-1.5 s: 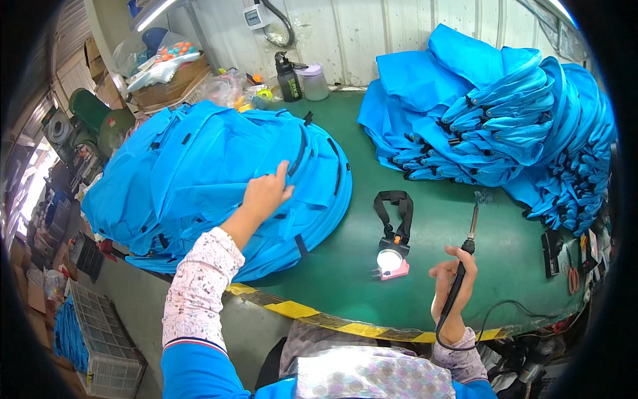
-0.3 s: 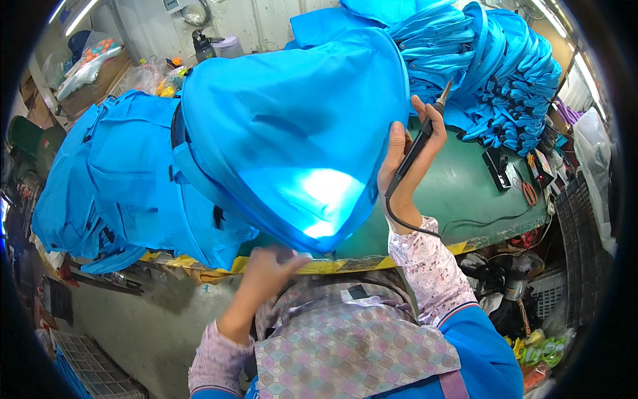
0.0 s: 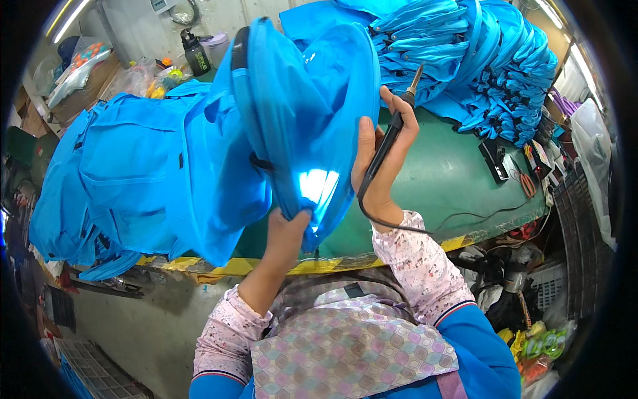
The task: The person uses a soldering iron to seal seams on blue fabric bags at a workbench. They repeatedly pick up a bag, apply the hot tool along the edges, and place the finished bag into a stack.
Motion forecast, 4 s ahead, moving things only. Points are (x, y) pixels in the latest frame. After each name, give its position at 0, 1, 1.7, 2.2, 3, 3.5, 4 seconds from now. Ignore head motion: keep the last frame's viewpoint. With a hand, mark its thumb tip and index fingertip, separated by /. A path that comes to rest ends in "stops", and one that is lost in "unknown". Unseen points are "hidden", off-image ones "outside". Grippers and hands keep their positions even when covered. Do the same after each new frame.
black soldering iron: (393, 130) (370, 259) (356, 183) (373, 256) (405, 136) (451, 156) (401, 153)
blue fabric bag with bear print: (294, 130) (302, 131) (308, 133) (306, 130) (306, 128) (299, 108) (300, 118)
left hand: (311, 210)/(309, 206) (327, 203)/(323, 194) (319, 210)/(315, 197) (324, 205)/(316, 196) (317, 253)/(308, 242) (254, 17)/outside outside
right hand: (361, 118)/(395, 98) (350, 239)/(352, 228) (323, 203)/(343, 174) (348, 242)/(351, 227) (388, 134)/(403, 115) (413, 144)/(452, 127) (354, 157)/(386, 145)

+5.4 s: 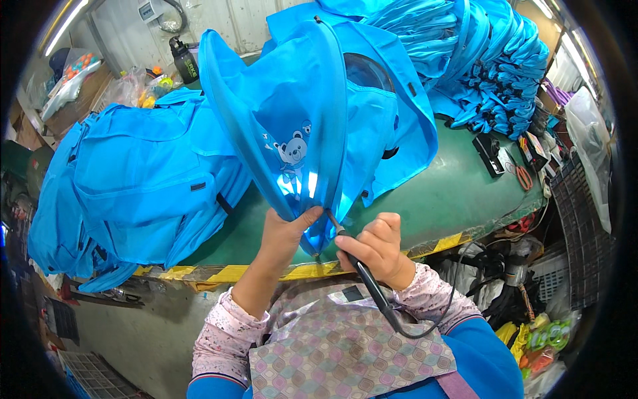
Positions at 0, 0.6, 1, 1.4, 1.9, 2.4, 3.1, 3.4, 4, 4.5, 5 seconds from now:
black soldering iron: (359, 266) (371, 267) (344, 269) (381, 242) (365, 130) (423, 137) (430, 146) (386, 159) (398, 143) (388, 118) (366, 125)
blue fabric bag with bear print: (311, 125) (315, 122) (311, 124) (309, 120) (334, 69) outside outside outside outside hidden hidden
blue fabric bag with bear print: (152, 172) (152, 172) (152, 172) (152, 172) (152, 172) (152, 172) (152, 172) (167, 147) (171, 124) (249, 141) (273, 131)
left hand: (319, 206)/(314, 198) (307, 224)/(302, 217) (308, 216)/(303, 219) (308, 216)/(296, 209) (335, 223)/(313, 182) outside (340, 47)/(346, 28) (240, 179)/(247, 154) (71, 82)/(74, 53) (283, 269)/(266, 277) (308, 216)/(303, 197)
right hand: (339, 246)/(339, 237) (337, 259)/(340, 244) (320, 254)/(320, 241) (343, 235)/(351, 219) (318, 145)/(355, 102) (396, 137)/(423, 120) (414, 149)/(427, 133) (361, 167)/(376, 140) (359, 150)/(397, 114) (355, 110)/(391, 82) (328, 128)/(358, 97)

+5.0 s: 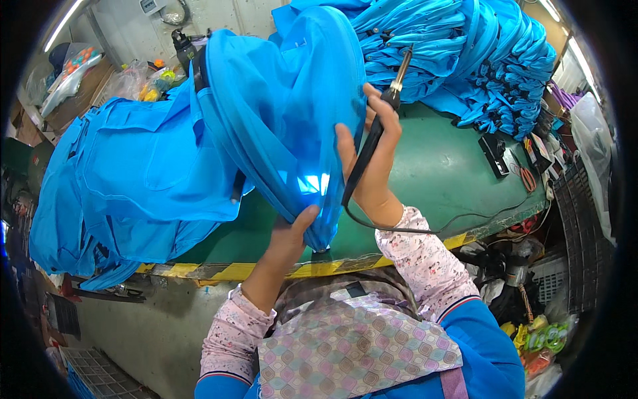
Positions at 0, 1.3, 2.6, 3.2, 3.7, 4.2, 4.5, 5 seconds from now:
black soldering iron: (378, 125) (350, 184) (410, 139) (508, 174) (379, 147) (411, 175) (379, 145) (362, 265)
blue fabric bag with bear print: (284, 130) (297, 136) (295, 141) (266, 133) (229, 170) (274, 126) (291, 139) (310, 130)
left hand: (315, 214)/(309, 193) (296, 219)/(287, 197) (293, 267)/(294, 249) (117, 40)/outside (231, 273)/(228, 239) (302, 227)/(300, 223) (309, 210)/(305, 196) (314, 205)/(309, 196)
right hand: (338, 125)/(371, 96) (329, 198)/(331, 177) (391, 141)/(410, 119) (463, 153)/(517, 136) (349, 146)/(374, 123) (359, 161)/(393, 146) (347, 150)/(366, 125) (342, 248)/(342, 239)

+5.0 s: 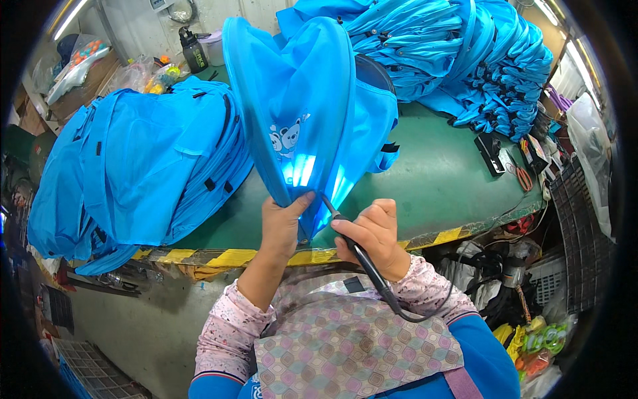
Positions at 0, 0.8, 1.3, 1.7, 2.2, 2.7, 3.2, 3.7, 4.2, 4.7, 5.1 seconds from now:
black soldering iron: (356, 249) (365, 244) (342, 246) (406, 157) (419, 96) (423, 138) (442, 141) (376, 162) (370, 151) (299, 147) (349, 140)
blue fabric bag with bear print: (309, 120) (326, 116) (327, 116) (324, 116) (325, 27) (381, 2) (385, 6) stops
blue fabric bag with bear print: (150, 160) (150, 160) (150, 160) (150, 160) (150, 160) (150, 160) (150, 160) (150, 149) (115, 106) (230, 129) (259, 132)
left hand: (310, 193)/(306, 184) (307, 200)/(301, 194) (310, 200)/(300, 200) (303, 195)/(295, 190) (344, 115)/(354, 77) (403, 16)/(407, 5) (371, 55)/(381, 41) (222, 144)/(227, 123) (88, 24)/(88, 15) (240, 106)/(231, 93) (323, 221)/(310, 198)
right hand: (337, 233)/(337, 222) (333, 236)/(338, 213) (315, 227)/(317, 211) (380, 157)/(398, 138) (385, 103)/(420, 78) (400, 141)/(420, 126) (424, 141)/(437, 126) (353, 171)/(362, 148) (349, 159)/(357, 132) (267, 169)/(281, 133) (310, 146)/(343, 118)

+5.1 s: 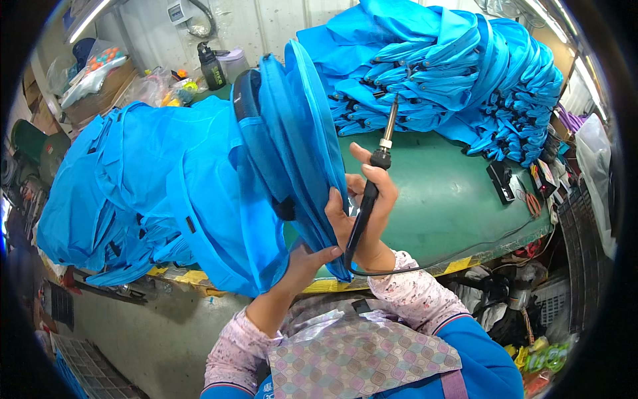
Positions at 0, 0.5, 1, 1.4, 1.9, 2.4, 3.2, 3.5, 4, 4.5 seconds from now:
black soldering iron: (374, 182) (402, 140) (400, 285) (394, 269) (372, 195) (363, 213) (403, 257) (432, 164) (451, 174) (413, 175)
blue fabric bag with bear print: (284, 165) (302, 162) (316, 160) (316, 160) (316, 161) (318, 167) (325, 164) (327, 163) (312, 160) (311, 162)
left hand: (342, 252)/(329, 228) (322, 238)/(318, 220) (343, 226)/(341, 213) (345, 226)/(344, 213) (328, 234)/(312, 213) (337, 236)/(330, 221) (339, 236)/(326, 219) (339, 273)/(323, 251) (262, 76)/(261, 49) (236, 86)/(241, 77)
right hand: (335, 184)/(369, 161) (369, 133)/(400, 110) (370, 276)/(380, 261) (367, 254)/(374, 244) (355, 206)/(358, 193) (341, 224)/(353, 210) (367, 253)/(374, 235) (406, 165)/(427, 146) (418, 165)/(450, 145) (368, 179)/(403, 169)

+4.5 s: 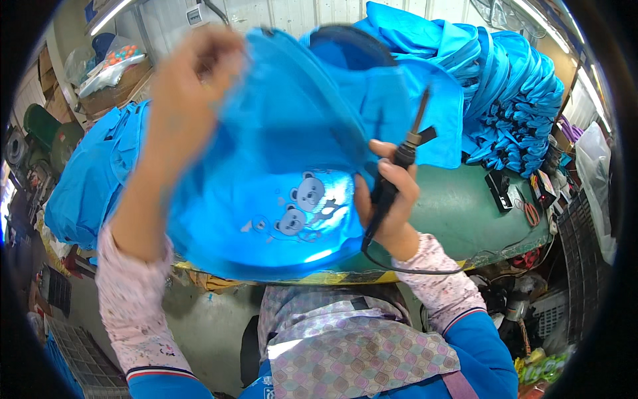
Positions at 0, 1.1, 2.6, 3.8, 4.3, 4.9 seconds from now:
black soldering iron: (398, 170) (361, 276) (346, 271) (423, 172) (434, 175) (403, 194)
blue fabric bag with bear print: (304, 155) (326, 153) (335, 148) (379, 28) (407, 43) (382, 37)
left hand: (243, 88)/(247, 81) (329, 224)/(320, 210) (326, 222)/(316, 220) (375, 63)/(385, 37) (425, 85)/(432, 61) (245, 166)/(233, 152)
right hand: (358, 175)/(386, 162) (344, 261)/(346, 251) (331, 258)/(329, 245) (399, 171)/(419, 158) (417, 176)/(431, 162) (383, 197)/(395, 178)

